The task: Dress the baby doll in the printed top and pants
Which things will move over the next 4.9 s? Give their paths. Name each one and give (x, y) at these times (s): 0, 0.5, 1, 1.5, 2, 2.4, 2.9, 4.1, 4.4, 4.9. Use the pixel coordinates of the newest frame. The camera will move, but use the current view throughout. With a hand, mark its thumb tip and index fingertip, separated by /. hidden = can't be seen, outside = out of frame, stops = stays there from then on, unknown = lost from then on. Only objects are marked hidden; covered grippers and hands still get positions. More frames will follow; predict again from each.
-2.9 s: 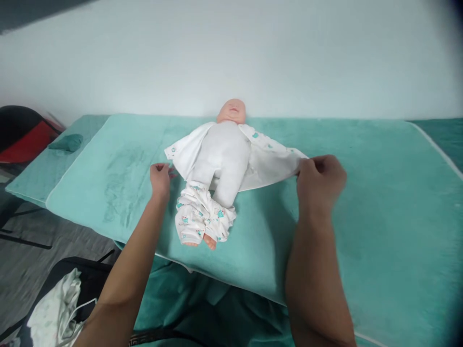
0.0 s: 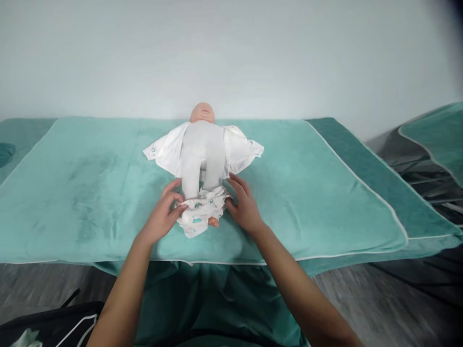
baby doll: (203, 154) (203, 154) (203, 154) (203, 154) (203, 154) (203, 154) (203, 154) (203, 154) (203, 154) (206, 127)
printed baby pants: (202, 209) (201, 193) (202, 196) (203, 200) (202, 200) (201, 195) (205, 199) (208, 193) stops
left hand: (186, 203)/(182, 204) (179, 161)/(175, 164) (187, 182)/(187, 172) (187, 178)/(184, 176) (187, 172)/(183, 173) (182, 158)/(179, 163) (189, 162)/(185, 165) (187, 165)/(190, 159) (190, 160)/(190, 158) (189, 150)/(186, 151)
right hand: (228, 198)/(223, 182) (229, 173)/(219, 169) (222, 174)/(224, 164) (222, 178)/(225, 161) (219, 179)/(221, 152) (227, 168)/(224, 149) (229, 162)/(224, 151) (222, 154)/(221, 151) (220, 151)/(217, 151) (219, 150)/(220, 147)

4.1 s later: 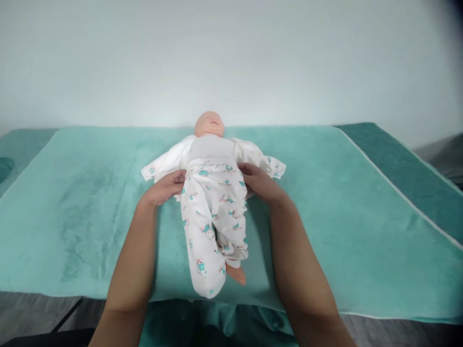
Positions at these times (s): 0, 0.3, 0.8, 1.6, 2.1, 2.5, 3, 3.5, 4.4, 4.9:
baby doll: (213, 154) (213, 154) (211, 147) (209, 164) (209, 164) (209, 164) (209, 164) (209, 164) (205, 174) (204, 174)
printed baby pants: (213, 220) (214, 219) (214, 220) (211, 206) (211, 207) (212, 207) (210, 207) (212, 203) (213, 205) (209, 210)
left hand: (189, 189)/(193, 181) (192, 184)/(192, 180) (191, 171)/(188, 171) (181, 147)/(183, 150) (191, 149)/(192, 152) (189, 141)/(189, 145) (187, 150)/(189, 150) (186, 184)/(191, 181) (194, 177)/(196, 170) (189, 174)/(192, 170)
right hand: (231, 177)/(230, 171) (228, 175)/(225, 172) (228, 174)/(229, 168) (234, 152)/(234, 157) (225, 150)/(227, 149) (218, 141)/(228, 142) (223, 140)/(227, 139) (230, 164)/(230, 167) unknown

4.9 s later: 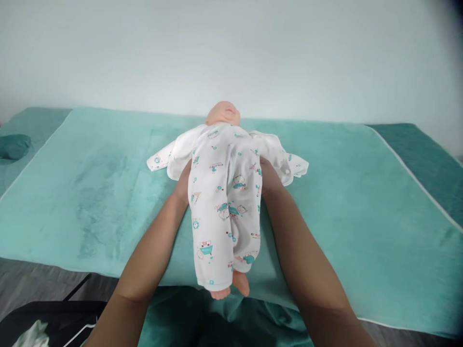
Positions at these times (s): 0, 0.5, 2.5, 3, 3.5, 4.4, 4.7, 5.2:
left hand: (207, 163)/(209, 160) (208, 159)/(210, 155) (202, 156)/(205, 152) (193, 158)/(199, 159) (193, 153)/(195, 149) (197, 141)/(203, 137) (204, 137)/(202, 139) (198, 137)/(202, 135)
right hand: (240, 158)/(238, 160) (242, 154)/(239, 156) (242, 156)/(242, 159) (252, 153)/(250, 148) (241, 139)/(241, 139) (234, 134)/(237, 137) (235, 133)/(241, 139) (245, 135)/(244, 135)

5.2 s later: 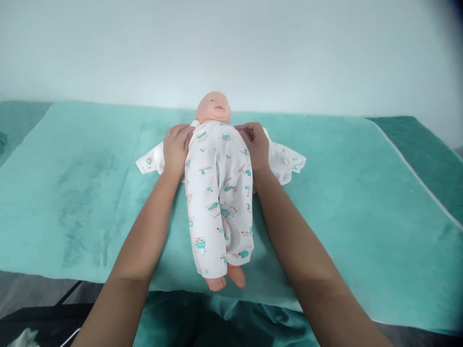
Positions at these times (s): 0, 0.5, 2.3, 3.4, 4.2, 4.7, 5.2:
baby doll: (217, 159) (217, 159) (216, 174) (213, 182) stops
printed baby top: (220, 152) (219, 157) (221, 170) (221, 176) (213, 173) (209, 174) (209, 170)
printed baby pants: (218, 196) (213, 218) stops
left hand: (190, 133)/(194, 131) (185, 188)/(189, 180) (198, 197)/(198, 178) (164, 210)/(174, 209) (156, 182)/(154, 180) stops
right hand: (241, 131)/(239, 130) (238, 185)/(233, 182) (233, 215)/(227, 216) (261, 225)/(252, 220) (252, 170)/(252, 174) (215, 145)/(211, 145) (198, 127)/(199, 124)

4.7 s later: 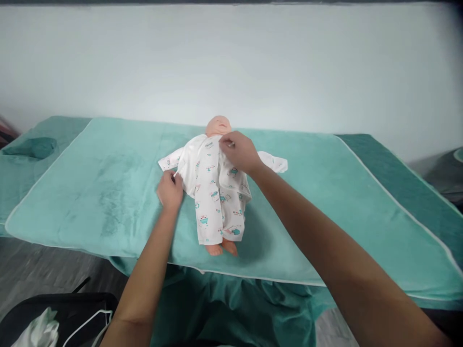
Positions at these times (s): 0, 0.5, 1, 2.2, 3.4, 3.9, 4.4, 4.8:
printed baby pants: (219, 200) (219, 200) (219, 200) (223, 209) (221, 211) (225, 215) stops
left hand: (177, 175)/(175, 175) (176, 175)/(174, 175) (176, 175)/(174, 174) (177, 176)/(176, 174) (177, 175)/(176, 174) (188, 168)/(184, 169) (204, 156)/(208, 160) (215, 137)/(217, 135)
right hand: (223, 145)/(219, 146) (208, 136)/(209, 134) (250, 229)/(246, 217) (245, 254)/(246, 242) (221, 253)/(219, 253) (252, 221)/(249, 217) (222, 139)/(229, 146) (233, 135)/(235, 142)

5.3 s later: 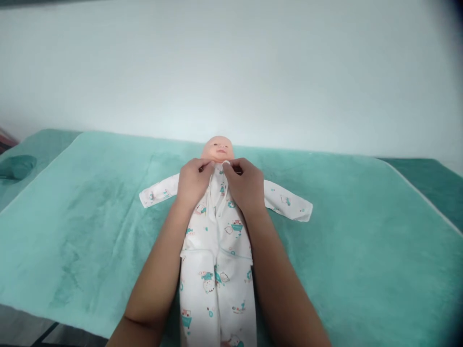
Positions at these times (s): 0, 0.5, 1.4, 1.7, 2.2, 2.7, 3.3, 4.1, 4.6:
left hand: (210, 163)/(215, 165) (213, 163)/(216, 165) (215, 162)/(218, 160) (215, 164)/(218, 160) (214, 165)/(215, 159) (215, 167)/(214, 159) (219, 167)/(216, 156) (221, 166)/(218, 160) (223, 179)/(223, 185)
right hand: (226, 164)/(225, 171) (227, 164)/(231, 168) (221, 169)/(221, 170) (218, 172)/(217, 174) (219, 169)/(220, 175) (221, 168)/(223, 166) (221, 169)/(223, 164) (223, 169)/(221, 164) (224, 183)/(238, 191)

